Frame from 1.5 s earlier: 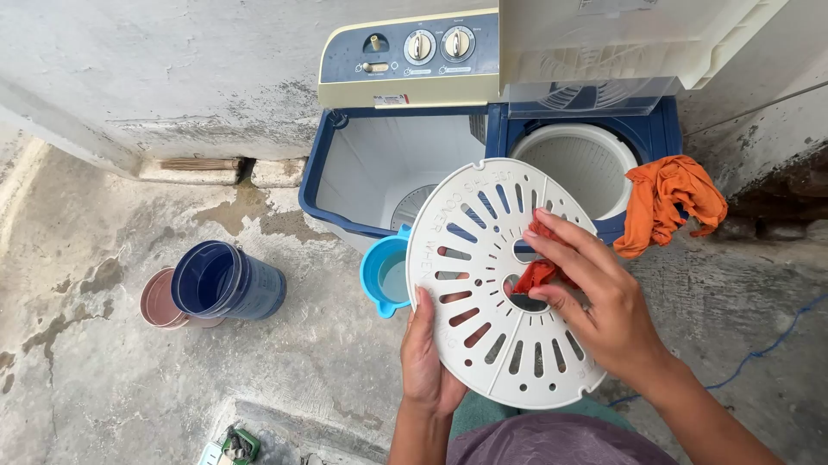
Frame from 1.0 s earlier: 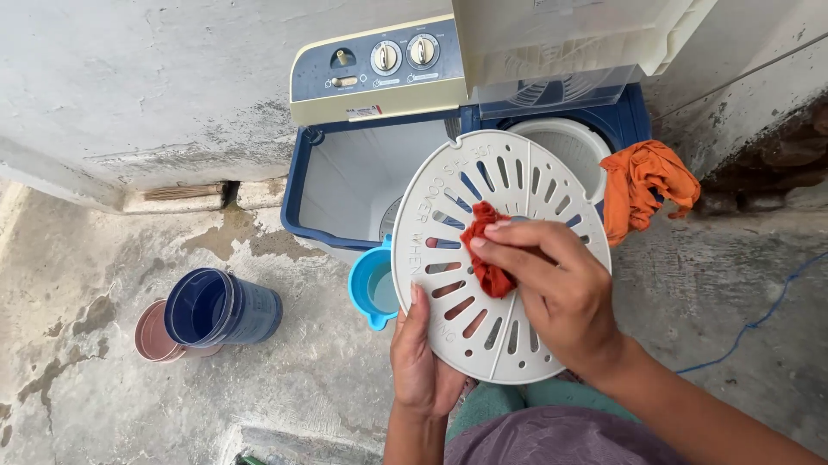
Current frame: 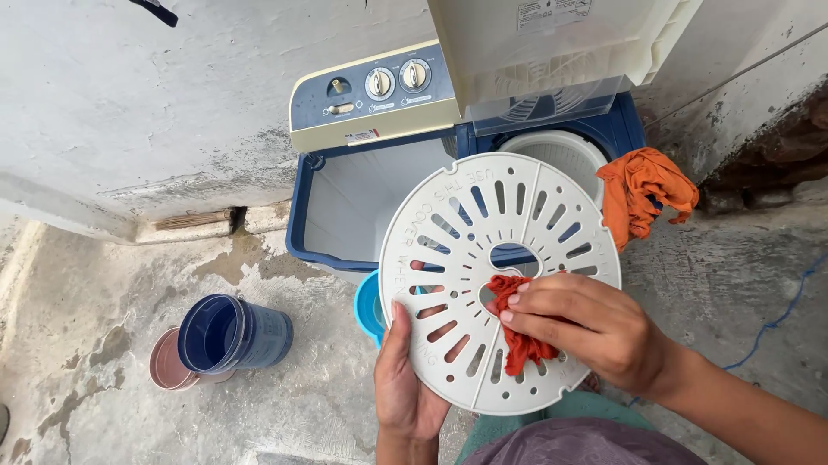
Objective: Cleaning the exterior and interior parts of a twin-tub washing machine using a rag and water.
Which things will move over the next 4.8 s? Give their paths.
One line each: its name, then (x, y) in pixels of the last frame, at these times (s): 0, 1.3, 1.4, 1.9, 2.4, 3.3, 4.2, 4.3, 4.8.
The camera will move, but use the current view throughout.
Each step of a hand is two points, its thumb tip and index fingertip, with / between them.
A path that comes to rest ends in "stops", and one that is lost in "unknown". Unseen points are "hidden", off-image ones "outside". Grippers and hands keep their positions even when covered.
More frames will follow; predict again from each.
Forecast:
white slotted round spinner cover: (501, 282) (505, 297) (468, 275) (413, 276) (301, 340) (483, 281) (656, 299) (648, 305) (640, 257)
small red rag: (520, 325) (551, 261) (536, 304) (486, 324) (418, 300) (400, 312) stops
large orange cloth: (643, 192) (643, 192) (643, 192) (643, 192) (643, 192) (646, 217) (653, 231) (680, 200) (621, 281)
left hand: (395, 304)/(429, 268) (391, 317)/(425, 278) (373, 312)/(400, 268) (334, 316)/(363, 284) (244, 391)/(255, 360) (410, 293)/(435, 274) (555, 296)/(590, 281) (561, 291)/(598, 275) (551, 296)/(578, 264)
right hand: (529, 337)/(506, 314) (552, 256)/(534, 244) (548, 296)/(533, 282) (494, 317)/(475, 308) (423, 296)/(414, 284) (651, 234)/(657, 217) (620, 291)/(609, 242) (667, 245)/(663, 193) (629, 307)/(626, 252)

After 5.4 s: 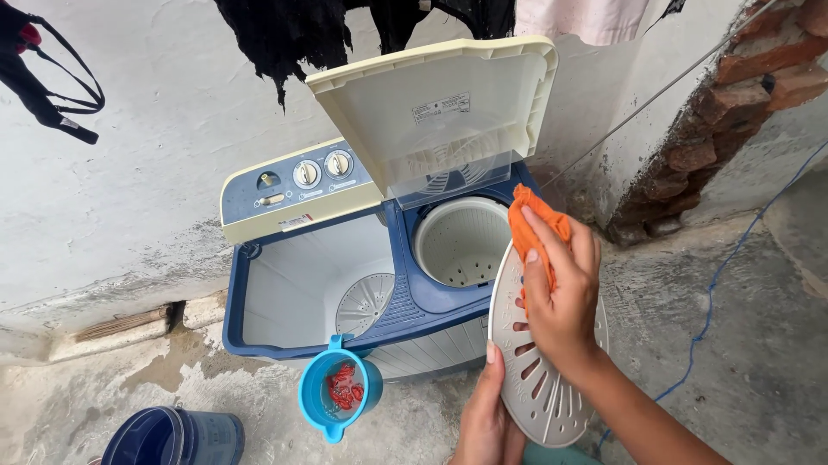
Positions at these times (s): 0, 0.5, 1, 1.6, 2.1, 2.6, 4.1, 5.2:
white slotted round spinner cover: (546, 342) (544, 343) (486, 288) (497, 300) (472, 297) (502, 314) (492, 373) (512, 355)
large orange cloth: (534, 232) (497, 239) (503, 282) (465, 380) (452, 358) (446, 301) (445, 247) (491, 239)
left hand: (490, 349)/(530, 321) (466, 340)/(508, 311) (442, 364)/(512, 324) (410, 311)/(462, 281) (392, 323)/(457, 293) (398, 340)/(460, 295) (428, 362)/(475, 314) (441, 375)/(484, 320)
right hand: (535, 253)/(529, 212) (498, 267)/(495, 226) (456, 347)/(494, 248) (466, 428)/(438, 395) (461, 392)/(442, 350) (456, 337)/(434, 291) (452, 285)/(442, 237) (481, 267)/(468, 222)

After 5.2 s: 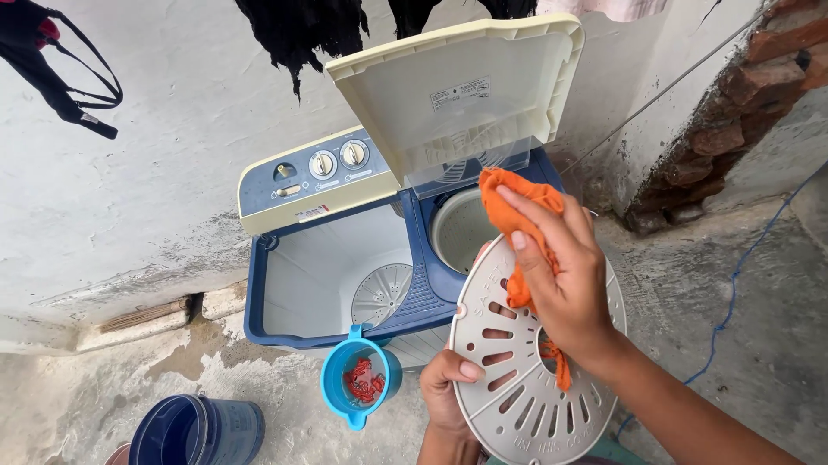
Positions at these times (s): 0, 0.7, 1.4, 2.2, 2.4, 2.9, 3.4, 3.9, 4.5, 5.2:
white slotted round spinner cover: (538, 346) (549, 335) (532, 335) (531, 334) (550, 228) (516, 296) (555, 312) (580, 339) (573, 334) (523, 292)
large orange cloth: (524, 226) (501, 316) (478, 374) (653, 311) (646, 303) (588, 299) (521, 290) (502, 306) (481, 311) (479, 344)
left hand: (464, 367)/(507, 310) (465, 371)/(496, 302) (428, 369)/(475, 306) (422, 338)/(437, 251) (423, 309)/(402, 266) (414, 360)/(459, 305) (425, 343)/(498, 303) (432, 341)/(509, 299) (446, 344)/(513, 298) (406, 333)/(468, 279)
right hand: (508, 256)/(494, 208) (500, 327)/(477, 300) (488, 379)/(476, 350) (618, 287)/(605, 252) (614, 313)/(625, 283) (570, 294)/(553, 253) (510, 319)/(496, 267) (517, 330)/(490, 296) (482, 351)/(455, 310) (492, 385)/(461, 357)

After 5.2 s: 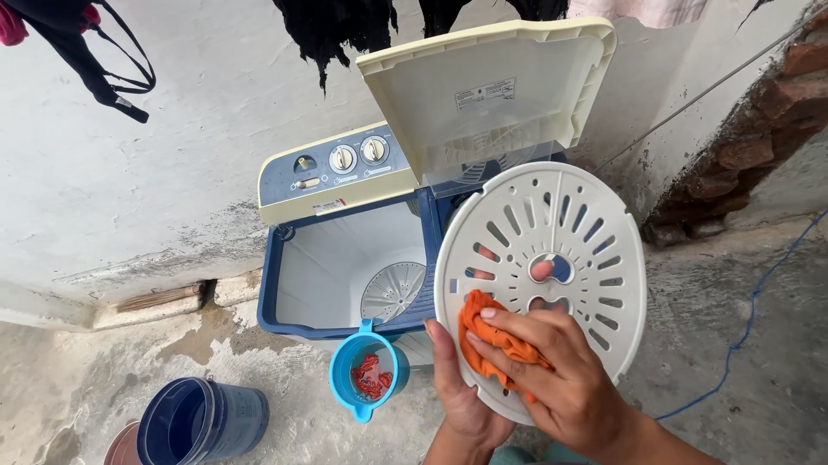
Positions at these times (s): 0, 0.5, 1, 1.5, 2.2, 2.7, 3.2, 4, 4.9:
white slotted round spinner cover: (542, 289) (559, 299) (491, 279) (519, 300) (568, 348) (528, 294) (512, 276) (562, 295) (506, 277)
large orange cloth: (495, 340) (477, 341) (573, 287) (596, 273) (569, 229) (469, 328) (478, 334) (507, 258) (511, 342)
left hand: (423, 324)/(487, 275) (415, 320)/(487, 275) (372, 321)/(426, 259) (394, 334)/(451, 278) (446, 328)/(499, 314) (416, 315)/(461, 277) (411, 311)/(457, 276) (452, 320)/(501, 287) (431, 296)/(474, 266)
right hand: (507, 381)/(476, 351) (479, 373)/(454, 338) (568, 305)/(554, 256) (587, 286)/(583, 238) (580, 275)/(548, 234) (471, 368)/(456, 345) (480, 360)/(463, 327) (504, 278)/(480, 240) (512, 392)/(490, 353)

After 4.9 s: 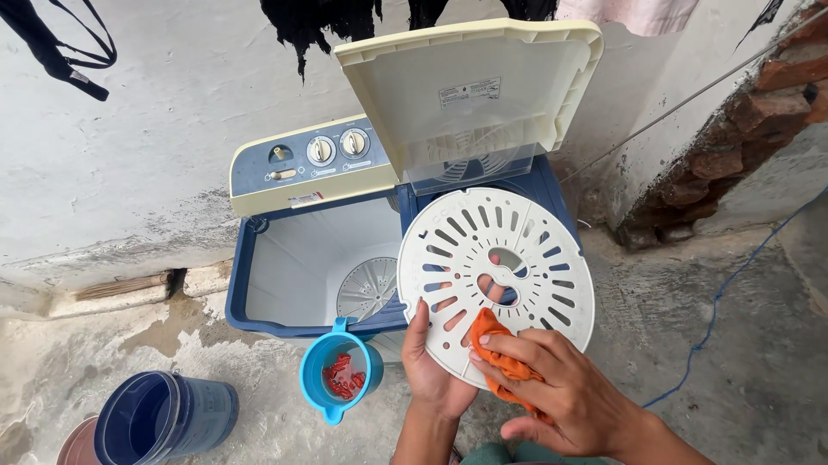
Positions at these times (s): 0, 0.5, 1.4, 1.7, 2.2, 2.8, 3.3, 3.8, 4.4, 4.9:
white slotted round spinner cover: (497, 284) (494, 288) (477, 326) (450, 287) (419, 211) (480, 234) (463, 244) (479, 271) (457, 246) (463, 250)
large orange cloth: (501, 355) (574, 275) (600, 346) (539, 302) (474, 267) (502, 270) (488, 273) (505, 298) (497, 279) (521, 189)
clear plastic inner lid: (472, 158) (472, 158) (472, 158) (472, 158) (472, 158) (472, 158) (472, 158) (472, 158) (472, 158) (468, 131)
left hand: (417, 303)/(463, 270) (408, 324)/(466, 274) (415, 348)/(440, 312) (403, 293)/(421, 273) (394, 200)/(422, 202) (410, 201)/(403, 196) (413, 240)/(412, 237) (432, 259)/(427, 258) (464, 232)/(450, 229) (429, 128)/(410, 98)
right hand: (500, 407)/(479, 367) (571, 260)/(560, 223) (548, 305)/(534, 287) (525, 305)/(514, 273) (449, 239)/(446, 224) (481, 234)/(479, 236) (451, 245)/(472, 256) (477, 271)/(490, 275) (470, 262)/(476, 266) (509, 183)/(509, 172)

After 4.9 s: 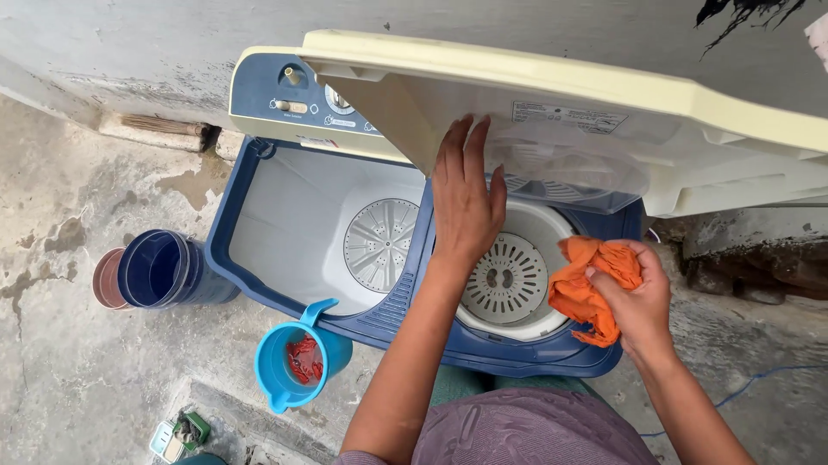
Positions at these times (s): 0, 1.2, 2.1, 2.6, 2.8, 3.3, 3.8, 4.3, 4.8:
large orange cloth: (591, 287) (641, 329) (540, 272) (662, 380) (578, 325) (569, 255) (437, 210) (515, 245) (564, 297)
clear plastic inner lid: (556, 178) (514, 239) (505, 258) stops
left hand: (494, 169)/(481, 120) (452, 271)/(459, 255) (447, 328)/(450, 306) (477, 335)/(486, 301) (482, 340)/(487, 301) (450, 317)/(442, 275) (430, 313)/(420, 267) (480, 290)/(466, 244) (486, 287)/(478, 245)
right hand: (579, 274)/(588, 248) (654, 335)/(654, 324) (513, 258)/(510, 230) (687, 366)/(700, 334) (606, 303)/(620, 273) (560, 253)/(596, 226) (456, 212)/(457, 180) (532, 250)/(516, 220) (590, 317)/(580, 275)

